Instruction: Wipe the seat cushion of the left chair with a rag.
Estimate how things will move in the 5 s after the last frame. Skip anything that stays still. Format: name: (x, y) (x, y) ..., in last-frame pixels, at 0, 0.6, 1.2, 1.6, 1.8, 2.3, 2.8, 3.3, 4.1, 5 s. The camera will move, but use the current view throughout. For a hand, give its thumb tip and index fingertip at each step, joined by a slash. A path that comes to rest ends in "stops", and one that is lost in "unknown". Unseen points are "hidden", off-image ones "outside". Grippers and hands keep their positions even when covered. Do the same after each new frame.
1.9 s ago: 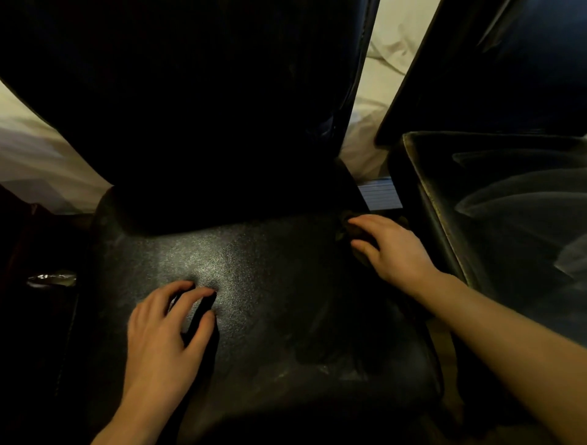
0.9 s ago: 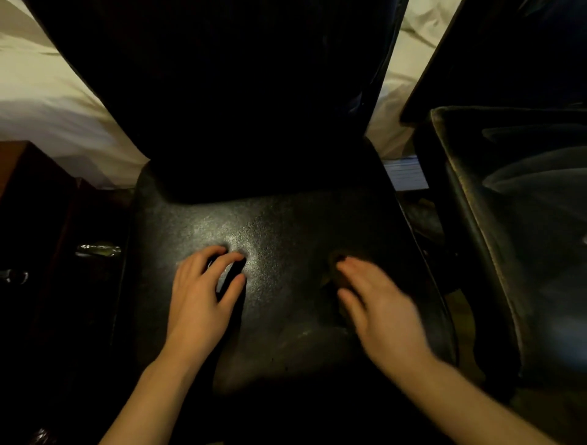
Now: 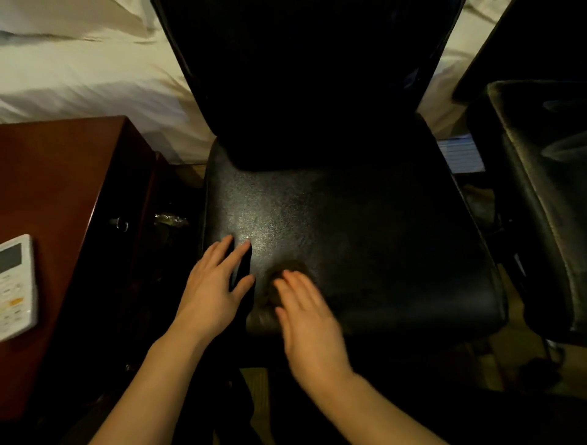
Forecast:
dark brown rag: (286, 282) (365, 246) (417, 303) (260, 331) (281, 331) (314, 328) (322, 320) (301, 326) (407, 301) (519, 335)
left hand: (252, 275)/(246, 238) (237, 310)/(240, 271) (238, 311)/(241, 275) (235, 311)/(240, 275) (227, 325)/(238, 274) (237, 356)/(207, 274) (208, 353)/(207, 274) (243, 345)/(224, 268) (313, 355)/(322, 278) (463, 314)/(466, 268)
right hand: (278, 313)/(278, 283) (362, 265)/(364, 242) (416, 334)/(406, 288) (270, 355)/(258, 323) (288, 365)/(274, 327) (321, 353)/(305, 318) (335, 356)/(316, 317) (309, 354)/(289, 318) (409, 331)/(393, 288) (506, 325)/(517, 306)

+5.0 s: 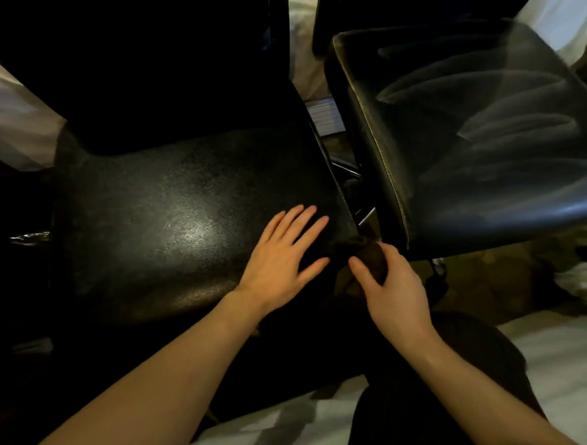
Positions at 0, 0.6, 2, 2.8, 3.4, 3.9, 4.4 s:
dark brown rag: (365, 264) (353, 260) (344, 204) (346, 193) (348, 192) (340, 183) (335, 201)
left hand: (324, 258)/(323, 216) (307, 251)/(312, 222) (302, 267)/(308, 229) (300, 266)/(309, 231) (296, 268)/(306, 234) (298, 267)/(307, 233) (305, 222)/(311, 209)
right hand: (352, 259)/(364, 240) (343, 265)/(364, 234) (339, 203)/(352, 195) (340, 200)/(349, 189) (342, 199)/(352, 188) (336, 187)/(346, 175) (335, 201)/(341, 183)

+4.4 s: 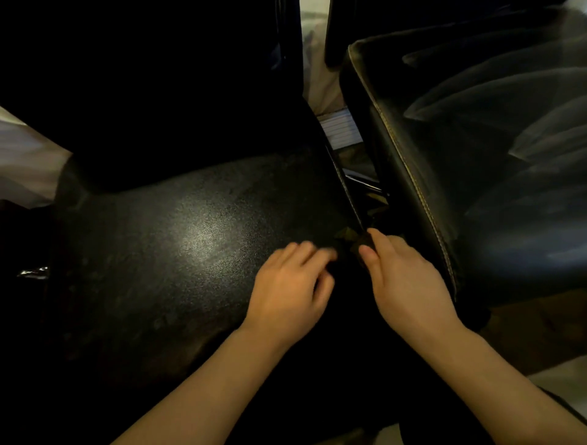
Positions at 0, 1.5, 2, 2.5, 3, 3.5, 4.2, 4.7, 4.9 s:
dark brown rag: (360, 244) (351, 202) (354, 200) (353, 189) (341, 173) (344, 169) (332, 144) (333, 150) (317, 119)
left hand: (325, 271)/(331, 252) (321, 268)/(331, 226) (320, 270)/(330, 226) (324, 265)/(335, 221) (324, 270)/(338, 228) (323, 207)/(316, 173) (321, 216)/(316, 180) (323, 216)/(316, 176) (324, 211)/(316, 173)
right hand: (361, 246)/(366, 220) (345, 215)/(343, 196) (351, 225)/(350, 206) (344, 215)/(344, 198) (339, 195)/(340, 177) (335, 187)/(336, 172) (329, 164)/(328, 148) (333, 175)/(332, 156) (318, 136)/(314, 121)

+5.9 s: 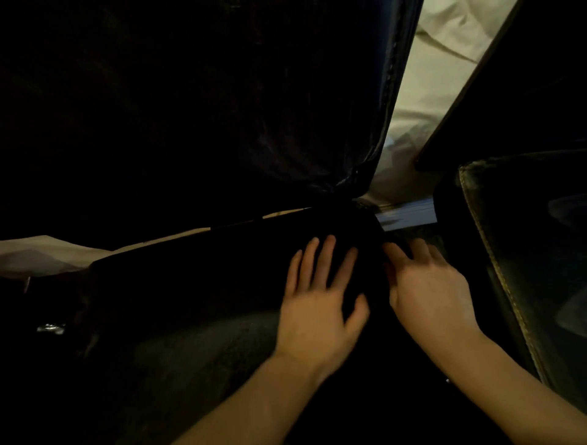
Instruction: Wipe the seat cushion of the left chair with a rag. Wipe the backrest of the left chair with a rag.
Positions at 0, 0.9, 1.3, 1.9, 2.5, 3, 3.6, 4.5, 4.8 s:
dark brown rag: (396, 250) (371, 203) (390, 251) (425, 341) (394, 318) hidden hidden hidden hidden
left hand: (361, 297)/(353, 252) (358, 311)/(350, 260) (357, 313)/(353, 258) (357, 310)/(352, 258) (340, 330)/(337, 278) unknown
right hand: (391, 279)/(388, 250) (361, 207)/(360, 194) (384, 270)/(377, 250) (402, 394)/(402, 364) (377, 336)/(374, 285) unknown

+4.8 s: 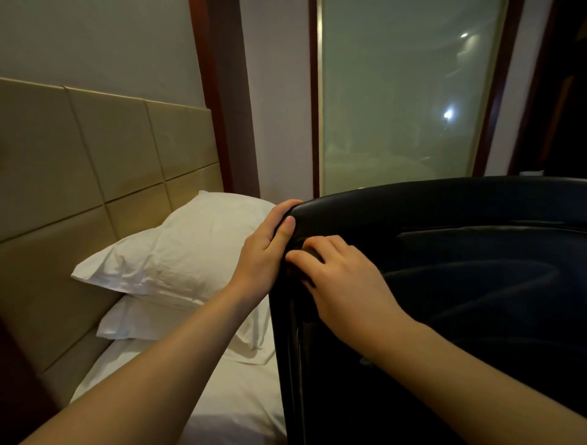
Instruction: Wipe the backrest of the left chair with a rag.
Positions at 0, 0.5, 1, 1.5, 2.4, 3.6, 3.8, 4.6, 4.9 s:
dark brown rag: (304, 261) (347, 240) (357, 240) (364, 201) (388, 227) (495, 219) (470, 219) (393, 193) (547, 210)
left hand: (290, 218)/(301, 203) (287, 216)/(302, 203) (289, 216)/(303, 203) (288, 217)/(302, 203) (288, 216)/(302, 204) (377, 200)/(371, 182) (384, 204)/(372, 184) (374, 205)/(371, 182) (378, 205)/(374, 183)
right hand: (301, 291)/(289, 258) (345, 262)/(339, 227) (359, 259)/(348, 226) (365, 214)/(365, 186) (394, 241)/(380, 208) (493, 244)/(486, 208) (461, 230)/(460, 198) (391, 210)/(388, 179) (540, 230)/(538, 200)

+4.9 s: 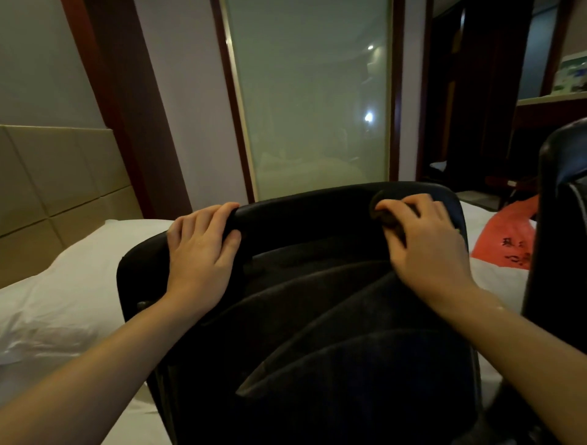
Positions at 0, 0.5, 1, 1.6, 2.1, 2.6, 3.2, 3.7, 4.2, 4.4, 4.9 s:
dark brown rag: (387, 213) (383, 219) (423, 220) (466, 204) (423, 187) (408, 193) (470, 219) (444, 232) (410, 226) (437, 226) (411, 225)
left hand: (235, 229)/(237, 204) (235, 228)/(235, 206) (380, 224)/(356, 171) (376, 230)/(358, 173) stops
right hand: (384, 232)/(380, 204) (383, 234)/(373, 211) (419, 234)/(413, 213) (462, 209)/(465, 188) (416, 187)/(416, 173) (407, 211)/(403, 186) (456, 227)/(454, 205) (438, 248)/(434, 220) (413, 237)/(405, 209) (444, 243)/(434, 214) (422, 245)/(409, 214)

